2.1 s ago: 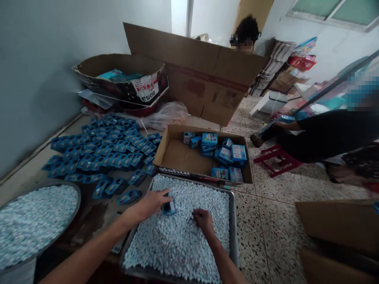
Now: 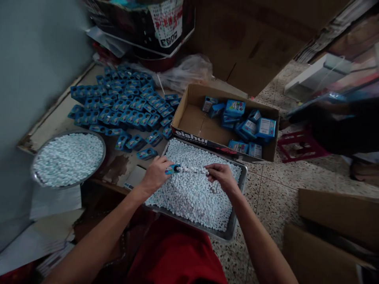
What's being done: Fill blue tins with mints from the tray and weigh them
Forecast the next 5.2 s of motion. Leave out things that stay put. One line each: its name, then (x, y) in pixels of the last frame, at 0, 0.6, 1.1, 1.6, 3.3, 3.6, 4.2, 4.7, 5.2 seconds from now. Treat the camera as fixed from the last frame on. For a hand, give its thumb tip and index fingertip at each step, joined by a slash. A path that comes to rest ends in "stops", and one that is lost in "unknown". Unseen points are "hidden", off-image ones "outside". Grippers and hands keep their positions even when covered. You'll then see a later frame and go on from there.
metal scoop: (195, 170) (200, 173) (196, 177) (192, 172) (223, 196) (199, 179) (206, 187) (203, 169) (197, 167)
blue mint tin: (173, 169) (174, 168) (163, 171) (173, 172) (121, 157) stops
blue mint tin: (235, 107) (235, 107) (235, 107) (235, 107) (235, 107) (235, 107) (215, 120) (179, 161) (183, 163)
left hand: (170, 171)/(174, 166) (173, 173)/(175, 165) (164, 173)/(167, 166) (172, 175)/(177, 169) (127, 159)/(119, 154) (194, 118)/(193, 115) (215, 128)/(219, 120) (187, 173)/(180, 150) (181, 166)/(181, 160)
right hand: (207, 170)/(204, 169) (217, 176)/(213, 174) (206, 176)/(205, 177) (205, 172)/(201, 171) (232, 201)/(230, 202) (198, 176)/(197, 175) (218, 191)/(216, 192) (218, 172)/(216, 171) (206, 171)/(201, 171)

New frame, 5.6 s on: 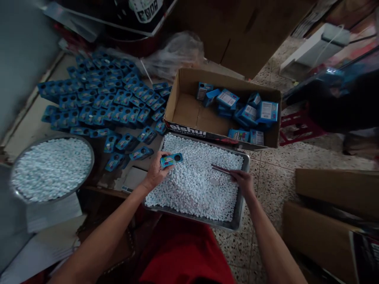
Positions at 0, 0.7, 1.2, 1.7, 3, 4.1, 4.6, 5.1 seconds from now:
metal scoop: (222, 169) (198, 161) (223, 172) hidden (200, 172) (218, 178) (221, 190) (198, 171)
blue mint tin: (171, 160) (175, 163) (169, 162) (166, 167) (166, 169) (137, 168) (141, 137) hidden
left hand: (172, 166)/(169, 156) (167, 167)/(175, 159) (170, 168)/(168, 159) (163, 171)/(166, 163) (164, 173)/(165, 165) (140, 171)/(133, 165) (149, 142)/(127, 136) (206, 93)/(205, 84)
right hand: (231, 172)/(230, 172) (213, 162)/(209, 162) (230, 172)/(230, 173) unknown

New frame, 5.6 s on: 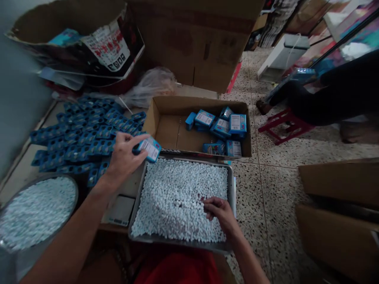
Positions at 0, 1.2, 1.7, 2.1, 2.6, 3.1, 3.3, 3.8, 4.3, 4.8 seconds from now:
metal scoop: (191, 204) (179, 191) (190, 184) (180, 187) (174, 191) (190, 194) (180, 193) (172, 195) (200, 182) (176, 189)
blue mint tin: (149, 148) (170, 190) (148, 194) (153, 192) (162, 192) (146, 201) (147, 201) (159, 195) (151, 199) (150, 194)
left hand: (146, 150)/(150, 138) (168, 193)/(172, 185) (149, 198)/(149, 189) (148, 198)/(153, 189) (159, 195)/(163, 188) (147, 206)/(148, 196) (144, 205)/(148, 197) (157, 198)/(162, 191) (151, 204)/(152, 195) (147, 199)/(152, 190)
right hand: (204, 204)/(205, 205) (188, 189)/(183, 189) (194, 184)/(194, 184) (190, 186)/(192, 185) (184, 190)/(179, 189) (194, 194)/(195, 194) (190, 194)/(192, 192) (185, 193)/(181, 192) (203, 185)/(205, 186) (186, 189)/(188, 187)

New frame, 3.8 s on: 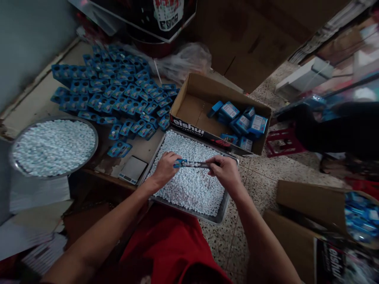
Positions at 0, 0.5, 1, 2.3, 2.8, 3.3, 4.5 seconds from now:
metal scoop: (197, 164) (210, 164) (195, 162) (201, 171) (201, 166) (207, 181) (211, 165)
blue mint tin: (179, 163) (172, 164) (172, 161) (171, 163) (167, 162) (140, 143) (138, 144)
blue mint tin: (216, 109) (216, 109) (216, 109) (216, 109) (216, 109) (216, 109) (180, 152)
left hand: (176, 165)/(182, 160) (170, 169)/(174, 161) (168, 163)/(174, 156) (169, 167)/(174, 160) (169, 166)/(168, 159) (142, 141)/(137, 134) (179, 157)/(175, 148)
right hand: (210, 165)/(205, 163) (215, 166)/(214, 168) (206, 164)/(205, 164) (214, 175)/(213, 175) (213, 172)/(210, 169) (210, 182)/(209, 184) (228, 170)/(224, 169)

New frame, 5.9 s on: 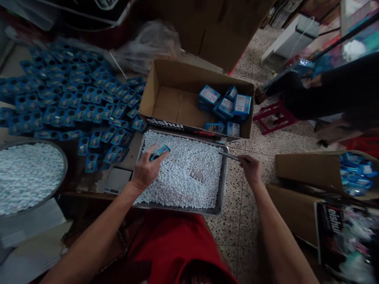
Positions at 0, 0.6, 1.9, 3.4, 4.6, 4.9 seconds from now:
metal scoop: (231, 156) (184, 158) (203, 167) (170, 168) (175, 165) (181, 164)
blue mint tin: (159, 153) (156, 159) (163, 164) (158, 167) (155, 167) (159, 166)
left hand: (158, 162)/(168, 153) (141, 161)/(165, 159) (158, 166)/(166, 159) (152, 172)/(160, 164) (151, 170)/(157, 164) (155, 169)/(161, 164)
right hand: (240, 159)/(238, 158) (186, 160)/(186, 161) (215, 171)/(212, 170) (182, 168)/(175, 169) (188, 162)/(186, 162) (193, 162)/(187, 162)

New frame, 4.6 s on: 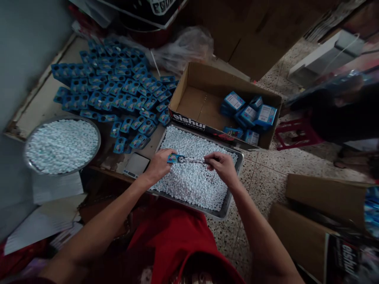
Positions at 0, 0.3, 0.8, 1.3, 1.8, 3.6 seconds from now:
metal scoop: (194, 160) (200, 160) (207, 161) (219, 168) (199, 166) (207, 172)
blue mint tin: (174, 159) (178, 159) (182, 157) (188, 158) (177, 154) (107, 175)
left hand: (170, 161)/(177, 157) (174, 161)/(180, 157) (183, 162)/(186, 156) (191, 163)/(189, 154) (180, 161)/(177, 152) (117, 173)/(103, 172)
right hand: (207, 160)/(204, 160) (212, 161)/(206, 159) (222, 164)/(215, 162) (230, 171)/(226, 170) (202, 165)/(200, 166) (213, 182)/(213, 181)

